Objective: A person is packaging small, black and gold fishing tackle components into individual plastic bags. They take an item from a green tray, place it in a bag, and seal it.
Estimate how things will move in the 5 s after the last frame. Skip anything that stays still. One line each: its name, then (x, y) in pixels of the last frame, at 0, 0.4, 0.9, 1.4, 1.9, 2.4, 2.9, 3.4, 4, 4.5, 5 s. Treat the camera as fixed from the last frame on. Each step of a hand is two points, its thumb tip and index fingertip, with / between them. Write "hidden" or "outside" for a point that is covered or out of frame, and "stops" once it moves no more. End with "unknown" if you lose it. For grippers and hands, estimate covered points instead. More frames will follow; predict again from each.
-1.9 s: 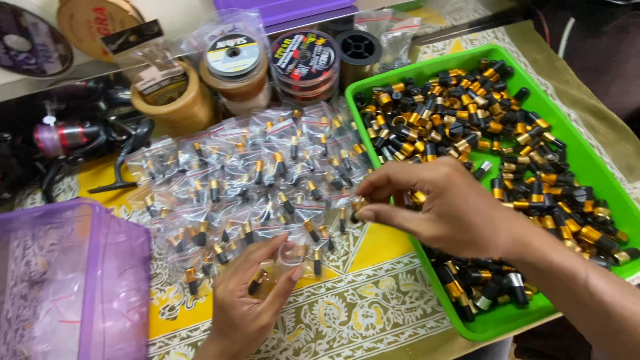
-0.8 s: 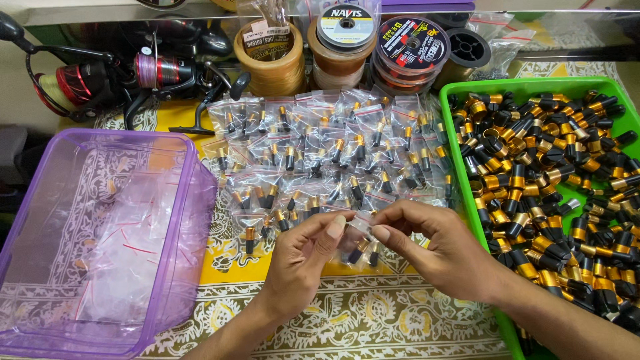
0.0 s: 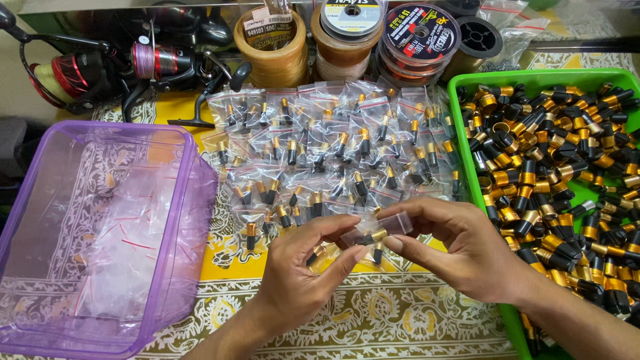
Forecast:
black and gold tackle cap: (372, 238) (375, 240) (383, 259) (378, 256) (354, 247) (363, 260) (368, 268) (359, 270) (380, 245) (417, 199) (405, 222)
small clear zip bag: (377, 232) (385, 235) (389, 256) (386, 252) (366, 248) (367, 251) (368, 260) (361, 261) (378, 236) (417, 191) (407, 202)
left hand: (363, 253)/(358, 220) (361, 252)/(364, 234) (363, 267)/(365, 252) (359, 263)/(364, 246) (366, 256)/(362, 240) (362, 249)/(361, 249) (366, 255)/(371, 253) (351, 245)/(353, 242) (346, 245)/(343, 228) (322, 222)/(323, 219) (335, 229)/(337, 224)
right hand: (391, 243)/(376, 208) (393, 247)/(382, 231) (390, 266)/(385, 250) (389, 261)/(382, 242) (379, 255)/(374, 244) (379, 250)/(380, 252) (373, 259)/(374, 256) (377, 251)/(384, 255) (391, 227)/(381, 215) (422, 182)/(413, 175) (412, 181)/(407, 171)

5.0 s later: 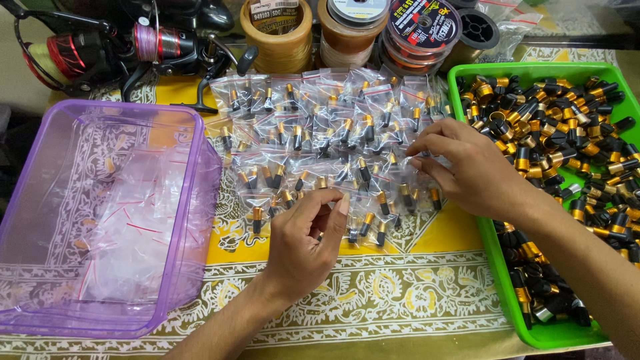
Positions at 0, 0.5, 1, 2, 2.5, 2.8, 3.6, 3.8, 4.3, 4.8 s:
small clear zip bag: (408, 187) (407, 200) stops
small clear zip bag: hidden hidden hidden hidden (135, 214) (198, 276) (388, 256) (406, 236) (419, 246) (399, 244)
left hand: (345, 208)/(346, 204) (353, 216)/(352, 210) (358, 283)/(356, 273) (163, 242)/(136, 226) (107, 218)/(109, 220) (187, 290)/(179, 286) (385, 254)/(396, 236) (398, 264)/(413, 213) (429, 260)/(429, 229) (415, 271)/(406, 224)
right hand: (415, 165)/(410, 156) (419, 257)/(412, 234) (396, 308)/(389, 265) (407, 290)/(398, 269) (402, 295)/(393, 272) (394, 296)/(392, 254) (397, 279)/(389, 260) (416, 257)/(404, 241) (425, 269)/(415, 243) (549, 242)/(538, 218)

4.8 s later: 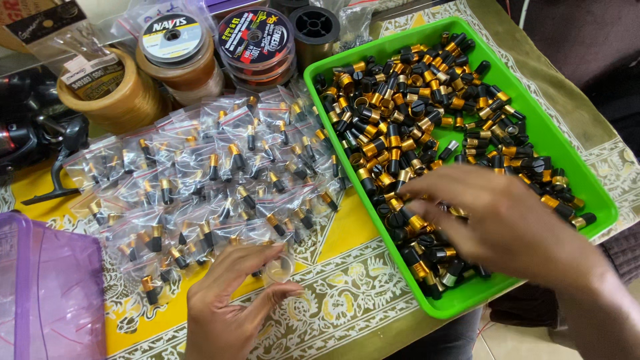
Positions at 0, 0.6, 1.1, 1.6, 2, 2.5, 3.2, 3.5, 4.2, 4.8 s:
black and gold tackle cap: hidden hidden (412, 140) (260, 252) (262, 260) (265, 268) (268, 262) (273, 265) (263, 282) (276, 276)
small clear zip bag: (278, 269) (275, 267) (275, 265) (267, 257) (253, 262) (263, 260) (265, 260) (268, 261) (263, 270) (267, 261)
left hand: (301, 290)/(281, 246) (298, 278)/(274, 241) (295, 278)/(273, 242) (283, 272)/(250, 223) (254, 270)/(244, 208) (251, 251)/(261, 237) (249, 254)/(259, 245) (250, 255)/(261, 244) (238, 259)/(245, 256) (255, 264)/(257, 253)
right hand: (412, 217)/(402, 195) (481, 161)/(469, 147) (412, 155)/(403, 134) (263, 256)/(247, 242) (256, 265)/(242, 252) (266, 253)/(254, 240) (268, 253)/(263, 239) (265, 255)/(269, 252) (272, 256)/(285, 253) (273, 254)/(264, 246)

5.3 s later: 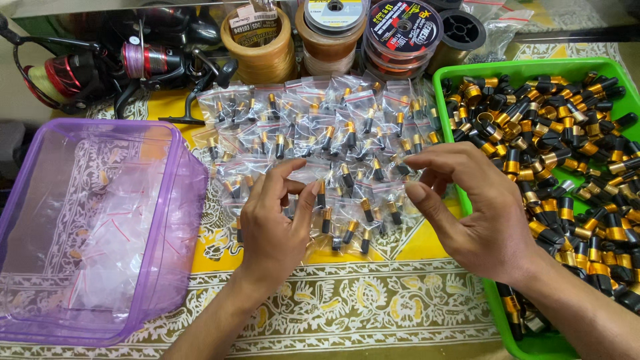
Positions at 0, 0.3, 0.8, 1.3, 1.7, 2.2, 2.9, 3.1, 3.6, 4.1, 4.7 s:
black and gold tackle cap: (321, 194) (345, 195) stops
small clear zip bag: (318, 184) (343, 185) stops
small clear zip bag: hidden hidden hidden hidden hidden (136, 235) (263, 285) (329, 257) (364, 208) (363, 208) (359, 221)
left hand: (318, 186)/(304, 165) (344, 185)/(334, 165) (346, 208)/(331, 194) (95, 231)/(121, 208) (150, 299)/(141, 251) (111, 242)/(107, 260) (226, 287)/(243, 273) (305, 260)/(312, 251) (389, 231)/(353, 176) (378, 226)/(355, 189) (370, 238)/(357, 209)
right hand: (413, 188)/(409, 163) (399, 199)/(395, 174) (397, 200)/(392, 175) (384, 214)/(375, 188) (379, 230)/(373, 207) (371, 285)/(365, 268) (357, 267)/(345, 225) (365, 239)/(348, 209) (377, 207)/(374, 197) (375, 215)/(364, 192) (368, 221)/(367, 199)

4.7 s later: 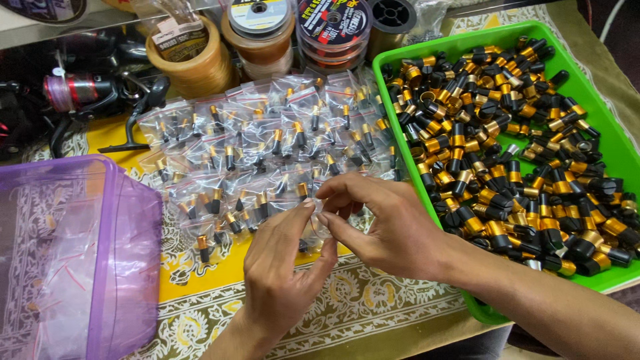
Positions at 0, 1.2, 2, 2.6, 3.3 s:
small clear zip bag: (314, 220) (320, 226) (328, 235) (309, 229) (314, 224)
black and gold tackle cap: hidden (526, 189) (401, 198) (311, 226) (308, 235)
left hand: (330, 234)/(310, 208) (331, 238)/(310, 207) (341, 246)/(323, 213) (325, 235)/(311, 206) (302, 219)/(309, 213)
right hand: (322, 219)/(318, 197) (531, 191)/(524, 177) (414, 208)/(405, 187) (315, 242)/(319, 226) (329, 218)/(323, 217)

